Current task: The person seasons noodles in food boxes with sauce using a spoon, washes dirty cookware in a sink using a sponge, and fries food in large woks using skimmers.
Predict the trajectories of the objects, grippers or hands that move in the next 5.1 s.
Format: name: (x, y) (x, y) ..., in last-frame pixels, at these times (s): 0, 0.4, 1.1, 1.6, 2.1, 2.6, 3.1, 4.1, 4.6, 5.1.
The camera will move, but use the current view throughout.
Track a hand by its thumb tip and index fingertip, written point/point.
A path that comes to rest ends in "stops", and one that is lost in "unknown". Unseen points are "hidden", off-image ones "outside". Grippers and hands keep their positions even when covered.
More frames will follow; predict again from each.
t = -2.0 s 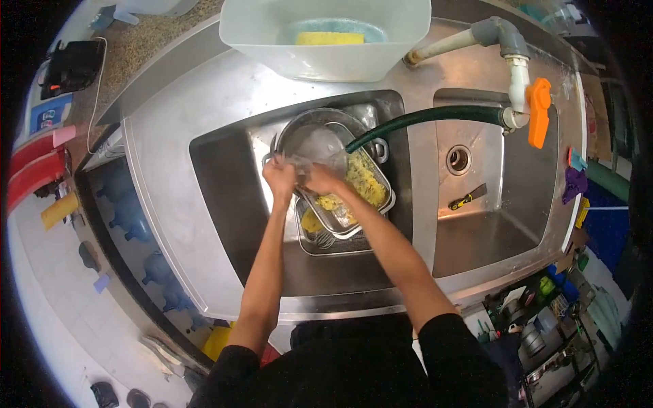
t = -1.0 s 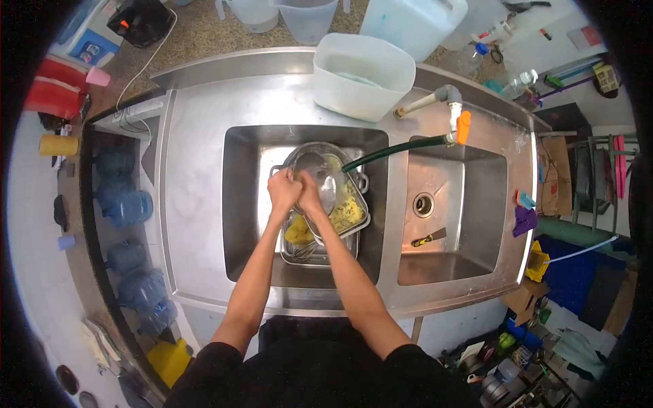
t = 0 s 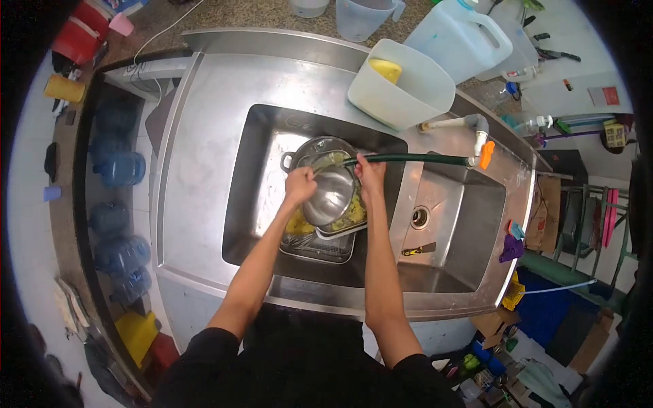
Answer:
round steel bowl: (328, 196) (335, 203) (331, 189) (332, 192) (331, 192) (339, 213) (332, 187) (282, 227) (308, 189) (346, 403)
green water hose: (406, 157) (404, 159) (388, 148) (381, 144) (393, 155) (406, 169) (414, 177) (412, 165) (412, 165) hidden
rectangular steel tray with yellow residue: (347, 212) (347, 212) (347, 212) (347, 212) (347, 212) (347, 212) (347, 212) (335, 210) (349, 265) hidden
left hand: (310, 181)/(309, 180) (317, 182)/(322, 181) (302, 172)/(294, 166) (302, 171)/(293, 163) (315, 174)/(307, 164) (307, 196)/(307, 197) (327, 193)/(325, 191) (277, 202)/(281, 193) (297, 216)/(306, 211) (425, 270)/(426, 266)
right hand: (359, 155)/(373, 153) (340, 167)/(353, 156) (320, 166)/(331, 167) (325, 158)/(329, 164) (323, 168)/(325, 168) (332, 192)/(335, 188) (345, 191)/(338, 196) (355, 210)/(354, 211) (369, 271)/(383, 260) (340, 405)/(338, 405)

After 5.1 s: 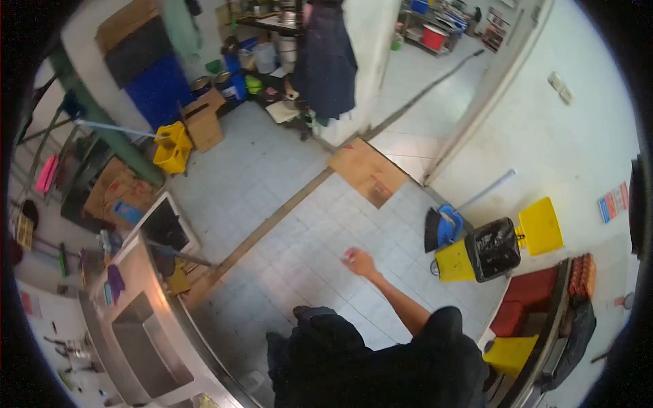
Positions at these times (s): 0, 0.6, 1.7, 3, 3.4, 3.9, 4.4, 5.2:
round steel bowl: (255, 381) (382, 161) (415, 45) (372, 23) stops
left hand: (160, 407)/outside (365, 160)/(362, 158) (413, 45)/(410, 45) (399, 27)/(398, 29) (381, 7)/(380, 10) outside (394, 10)/(394, 12) (393, 10)/(395, 11)
right hand: (341, 261)/(346, 257) (394, 173)/(390, 181) (420, 57)/(419, 59) (410, 30)/(411, 32) outside outside/(375, 1) outside outside

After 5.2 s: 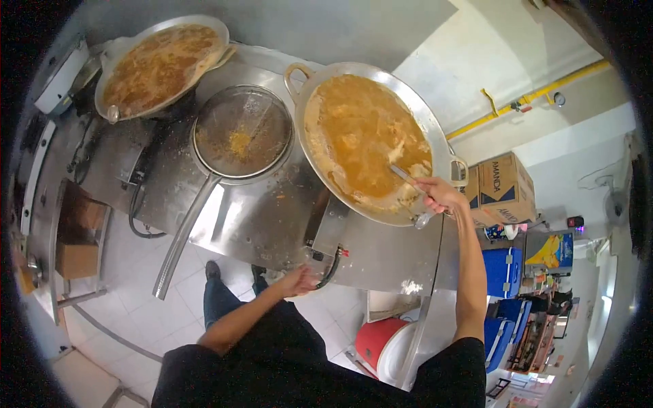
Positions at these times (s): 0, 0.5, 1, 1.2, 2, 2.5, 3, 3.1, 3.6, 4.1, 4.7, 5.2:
small mesh skimmer: (386, 163) (360, 137) (393, 139) (391, 131) (280, 106) (223, 150) (222, 136) (229, 138) (192, 34) (190, 53) (163, 80) (150, 71)
large long-handled mesh strainer: (243, 132) (243, 132) (240, 133) (234, 144) (224, 148) (210, 153) (203, 140) (198, 133) (217, 150) (202, 147) stops
left hand: (302, 262)/(312, 271) (145, 289)/(156, 287) (181, 248)/(195, 243) (180, 264)/(192, 260) (165, 272)/(166, 278) (160, 276)/(166, 276) (174, 280)/(169, 270) (170, 283)/(164, 272) (148, 252)/(162, 257) (128, 187)/(136, 192) (115, 199)/(126, 203) (120, 298)/(126, 301)
right hand: (422, 185)/(415, 184) (402, 163)/(394, 163) (431, 174)/(429, 179) (421, 172)/(425, 180) (310, 233)/(312, 212) (270, 240)/(269, 213) (245, 234)/(249, 217) (252, 236)/(255, 219) (216, 133)/(218, 107) (187, 86)/(194, 85) (161, 74)/(161, 80) (151, 69)/(151, 72)

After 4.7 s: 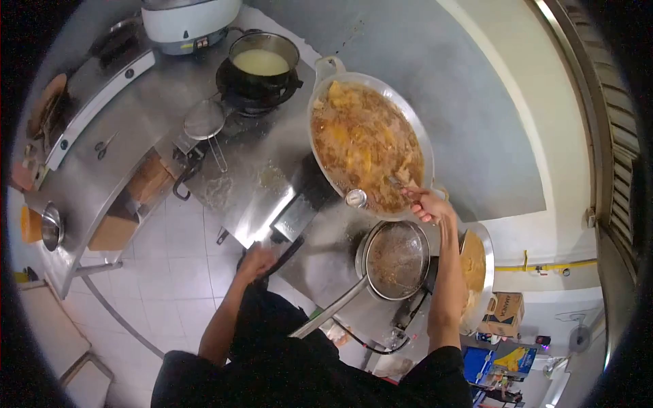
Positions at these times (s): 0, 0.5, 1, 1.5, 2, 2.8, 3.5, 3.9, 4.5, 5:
small mesh skimmer: (386, 176) (381, 158) (407, 165) (406, 148) (417, 162) (409, 173) hidden hidden (436, 164) (449, 155)
left hand: (260, 245)/(269, 253) (195, 322)/(200, 327) (210, 340)/(213, 343) (195, 330)/(198, 333) (207, 335)/(210, 337) (273, 234)/(277, 239) (300, 226)/(293, 224) outside unknown
right hand: (413, 197)/(403, 194) (406, 181)/(397, 177) (435, 201)/(428, 201) (428, 175)/(429, 176) (451, 235)/(449, 221) (426, 201)/(424, 197) (415, 196)/(413, 195) (390, 213)/(390, 211) (416, 204)/(420, 202) (436, 210)/(441, 205)

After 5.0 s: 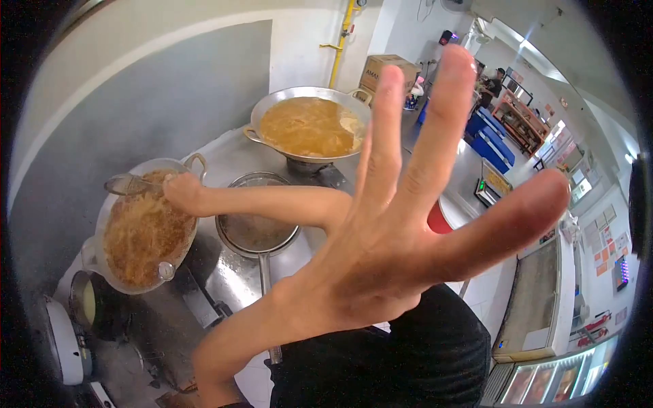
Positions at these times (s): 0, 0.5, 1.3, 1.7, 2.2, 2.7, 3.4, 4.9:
small mesh skimmer: (127, 185) (139, 185) (169, 215) (162, 227) (155, 231) (144, 212) (149, 189) (146, 192)
left hand: (480, 225)/(561, 207) (426, 201)/(476, 174) outside (355, 386)/(351, 385) (311, 407)/(308, 407) (313, 398)/(311, 397) (324, 393)/(323, 393) (301, 395)/(301, 394)
right hand: (178, 195)/(176, 188) (182, 202)/(183, 199) (183, 193)/(186, 197) (171, 211)/(171, 219) (177, 197)/(179, 203) (185, 194)/(185, 192) (213, 170)/(207, 168) (213, 176)/(199, 170)

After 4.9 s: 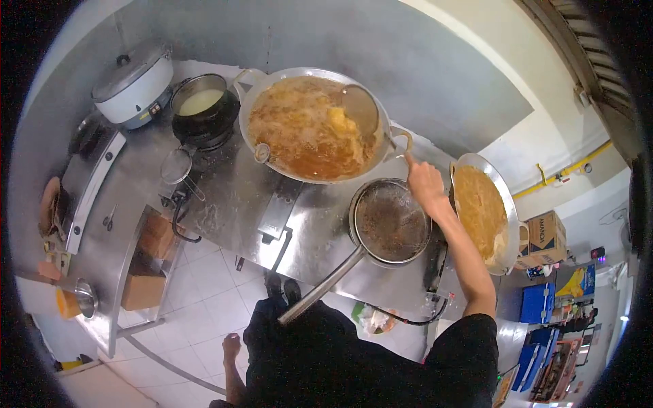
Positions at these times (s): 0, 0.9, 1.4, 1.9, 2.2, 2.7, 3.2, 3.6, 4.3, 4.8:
small mesh skimmer: (358, 112) (351, 143) (366, 114) (347, 91) (395, 120) (414, 227) (419, 231) (403, 239) (418, 235) (418, 235)
large long-handled mesh strainer: (392, 221) (392, 221) (392, 221) (392, 221) (392, 221) (390, 222) (391, 225) (394, 223) (408, 221) (404, 209)
left hand: (237, 337)/(238, 336) (226, 253)/(224, 253) (269, 159)/(267, 158) (225, 300)/(225, 300) (238, 330)/(231, 325) (334, 300)/(332, 303) (365, 325)/(360, 321) (372, 323)/(365, 319) (378, 326)/(369, 320) (367, 327)/(357, 314)
right hand: (416, 171)/(411, 154) (412, 200)/(401, 196) (373, 143)/(372, 152) (367, 140)/(360, 136) (425, 202)/(421, 197) (421, 294)/(427, 277) (417, 290)/(420, 277) (402, 288)/(395, 280) (418, 293)/(409, 285) (407, 306)/(414, 290)

